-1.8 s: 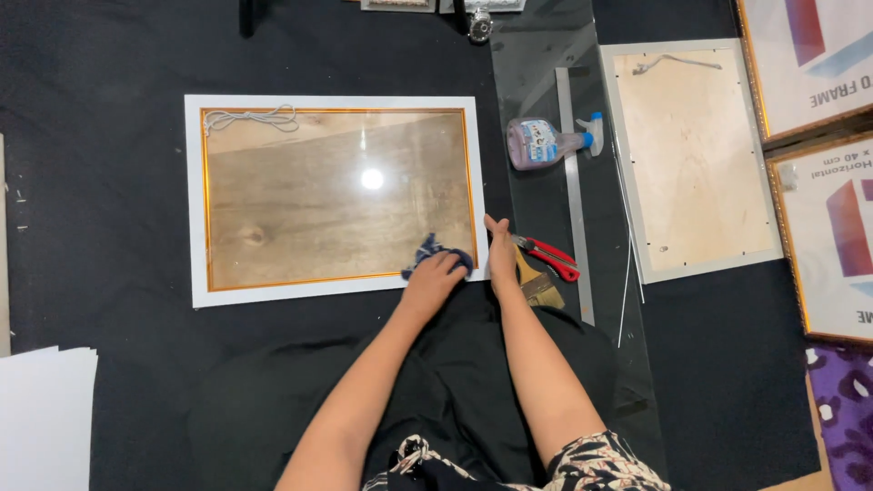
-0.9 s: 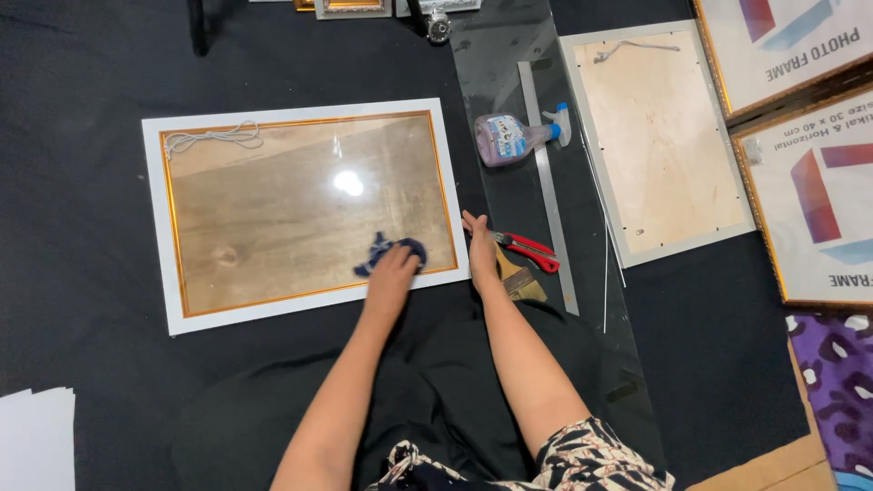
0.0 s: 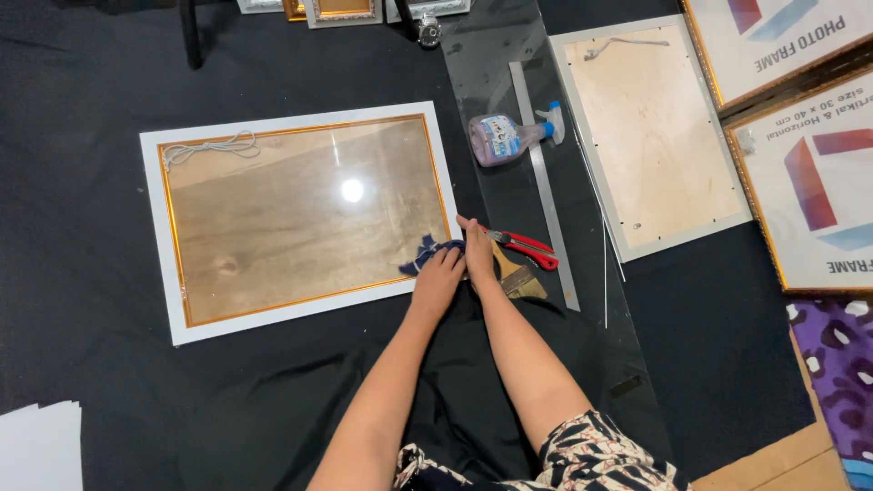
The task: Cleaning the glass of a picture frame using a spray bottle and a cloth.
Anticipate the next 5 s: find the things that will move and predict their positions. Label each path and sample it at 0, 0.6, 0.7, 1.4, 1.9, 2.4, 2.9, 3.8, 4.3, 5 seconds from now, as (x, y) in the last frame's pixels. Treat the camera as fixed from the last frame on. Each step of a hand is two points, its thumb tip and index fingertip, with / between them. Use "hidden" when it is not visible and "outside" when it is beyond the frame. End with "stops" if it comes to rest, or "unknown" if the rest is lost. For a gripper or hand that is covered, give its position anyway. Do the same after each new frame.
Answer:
dark blue cloth: (432, 254) (208, 321) (206, 320) (169, 248) (161, 220) (174, 265) (173, 262) (179, 160) (317, 133) (394, 129)
left hand: (458, 264)/(466, 255) (221, 340)/(232, 316) (207, 343)/(222, 318) (185, 252)/(180, 236) (177, 221)/(173, 205) (190, 278)/(184, 254) (194, 277)/(190, 255) (196, 168)/(190, 143) (328, 151)/(332, 123) (401, 143)/(410, 120)
right hand: (474, 217)/(456, 213) (466, 220)/(452, 216) (469, 220)/(456, 215) (463, 224)/(473, 217) (463, 229)/(473, 221) (462, 226)/(471, 219) (461, 228)/(470, 222) (460, 230)/(470, 223) (462, 227)/(471, 219) (459, 226)/(467, 207)

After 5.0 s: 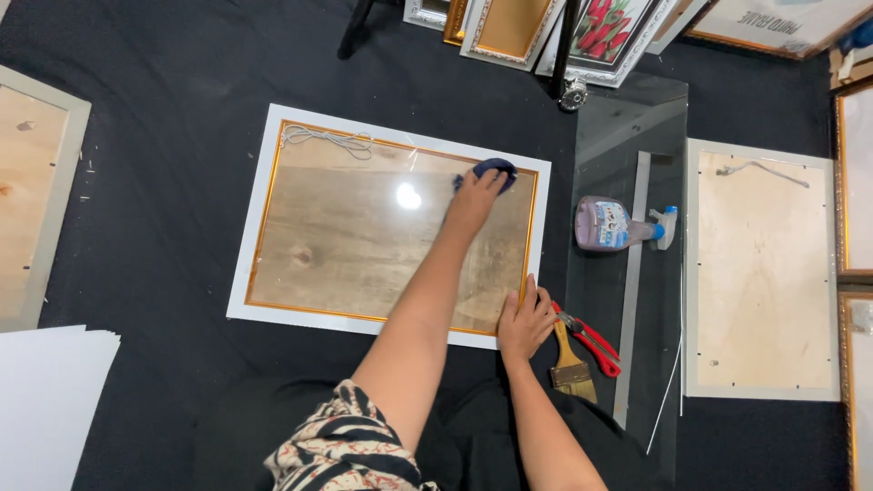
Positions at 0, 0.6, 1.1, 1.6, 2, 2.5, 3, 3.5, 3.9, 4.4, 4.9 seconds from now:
dark blue cloth: (488, 175) (526, 162) (532, 233) (510, 198) (496, 305) (490, 188) (465, 246) (451, 268) (431, 175) (376, 272) (365, 165)
left hand: (489, 189)/(507, 173) (531, 178)/(547, 156) (527, 246)/(552, 236) (510, 216)/(532, 195) (489, 330)/(508, 314) (503, 214)/(503, 185) (477, 270)/(483, 238) (453, 301)/(458, 269) (447, 207)/(433, 180) (395, 301)/(385, 273) (404, 177)/(400, 146)
right hand: (514, 292)/(529, 276) (519, 293)/(533, 277) (539, 301)/(553, 287) (539, 300)/(551, 287) (534, 298)/(545, 286) (531, 295)/(542, 287) (527, 292)/(539, 284) (527, 291)/(536, 284) (527, 288)/(537, 283) stops

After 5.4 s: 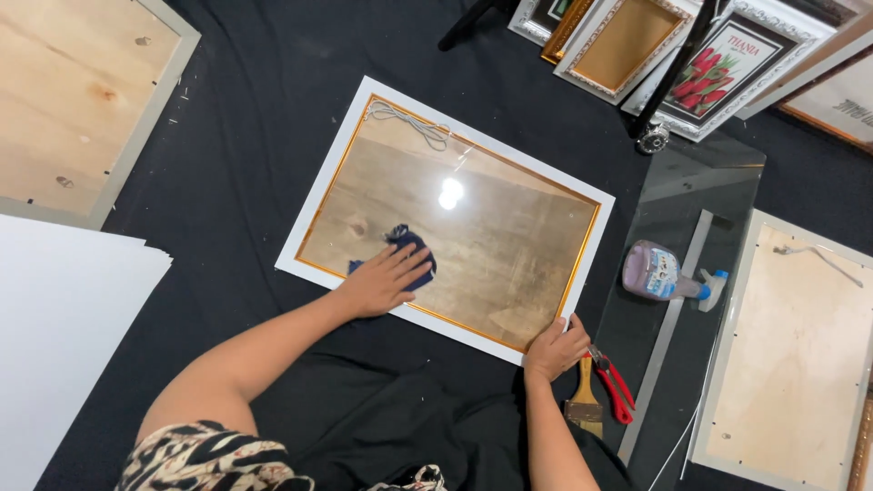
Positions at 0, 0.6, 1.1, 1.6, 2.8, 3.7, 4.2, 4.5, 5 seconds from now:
dark blue cloth: (404, 259) (366, 224) (383, 137) (345, 195) (483, 212) (539, 281) (333, 234) (491, 294) (322, 255)
left hand: (415, 298)/(429, 263) (394, 261)/(394, 222) (416, 155)/(406, 120) (373, 219)/(365, 181) (516, 232)/(503, 197) (563, 317)/(562, 280) (374, 239)/(350, 214) (521, 328)/(513, 289) (366, 255)/(330, 238)

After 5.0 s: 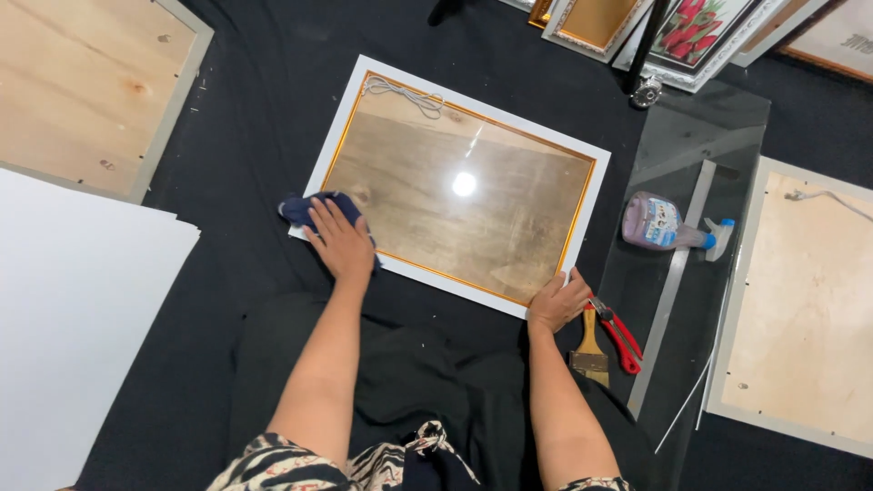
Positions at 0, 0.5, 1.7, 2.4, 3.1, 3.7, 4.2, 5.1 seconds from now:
dark blue cloth: (322, 215) (320, 230) (516, 262) (423, 248) (399, 231) (363, 200) (549, 220) (433, 200)
left hand: (364, 213)/(329, 199) (359, 218)/(318, 212) (537, 298)/(532, 260) (396, 266)/(380, 226) (389, 265)/(379, 230) (335, 210)/(305, 189) (347, 237)/(305, 191) (347, 238)/(306, 188)
right hand: (563, 271)/(572, 266) (561, 270)/(571, 267) (566, 268)/(573, 263) (425, 283)/(434, 253) (387, 253)/(392, 225) (353, 229)/(359, 200) (535, 218)/(555, 203) (442, 209)/(450, 202)

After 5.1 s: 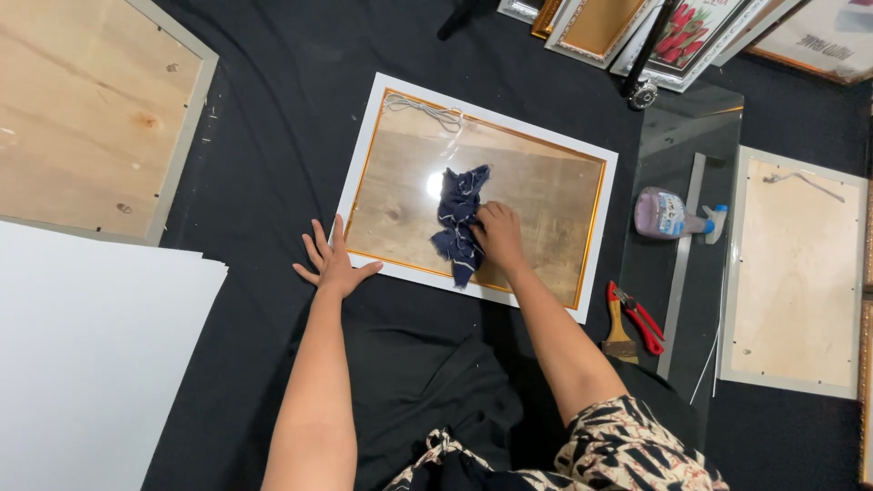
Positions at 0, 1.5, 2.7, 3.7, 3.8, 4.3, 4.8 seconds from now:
dark blue cloth: (461, 221) (409, 208) (586, 182) (391, 136) (388, 164) (428, 77) (485, 116)
left hand: (380, 263)/(336, 215) (381, 255)/(328, 213) (379, 257)/(332, 210) (379, 246)/(333, 204) stops
right hand: (469, 229)/(477, 223) (394, 221)/(395, 186) (569, 168)/(593, 155) (372, 146)/(376, 117) (369, 176)/(371, 147) (413, 86)/(408, 60) (463, 122)/(476, 96)

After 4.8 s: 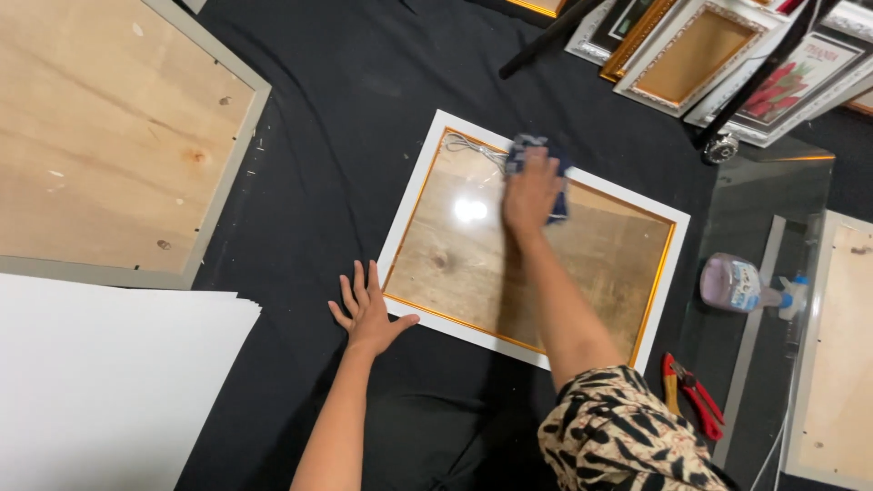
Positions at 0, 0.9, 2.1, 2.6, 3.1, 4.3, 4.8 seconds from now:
dark blue cloth: (537, 175) (486, 267) (425, 321) (601, 376) (648, 280) (621, 354) (632, 358)
white picture frame with gold trim: (531, 248) (531, 248) (531, 248) (531, 248) (531, 248) (520, 263) (523, 272)
left hand: (418, 316)/(372, 263) (410, 329)/(365, 274) (377, 299)/(351, 275) (402, 326)/(353, 277) (406, 323)/(358, 273) (372, 292)/(354, 287) (355, 295)/(357, 284)
right hand: (513, 178)/(529, 152) (465, 282)/(465, 253) (395, 337)/(389, 311) (581, 378)/(609, 368) (625, 276)/(653, 262) (605, 352)/(628, 339) (634, 358)/(642, 346)

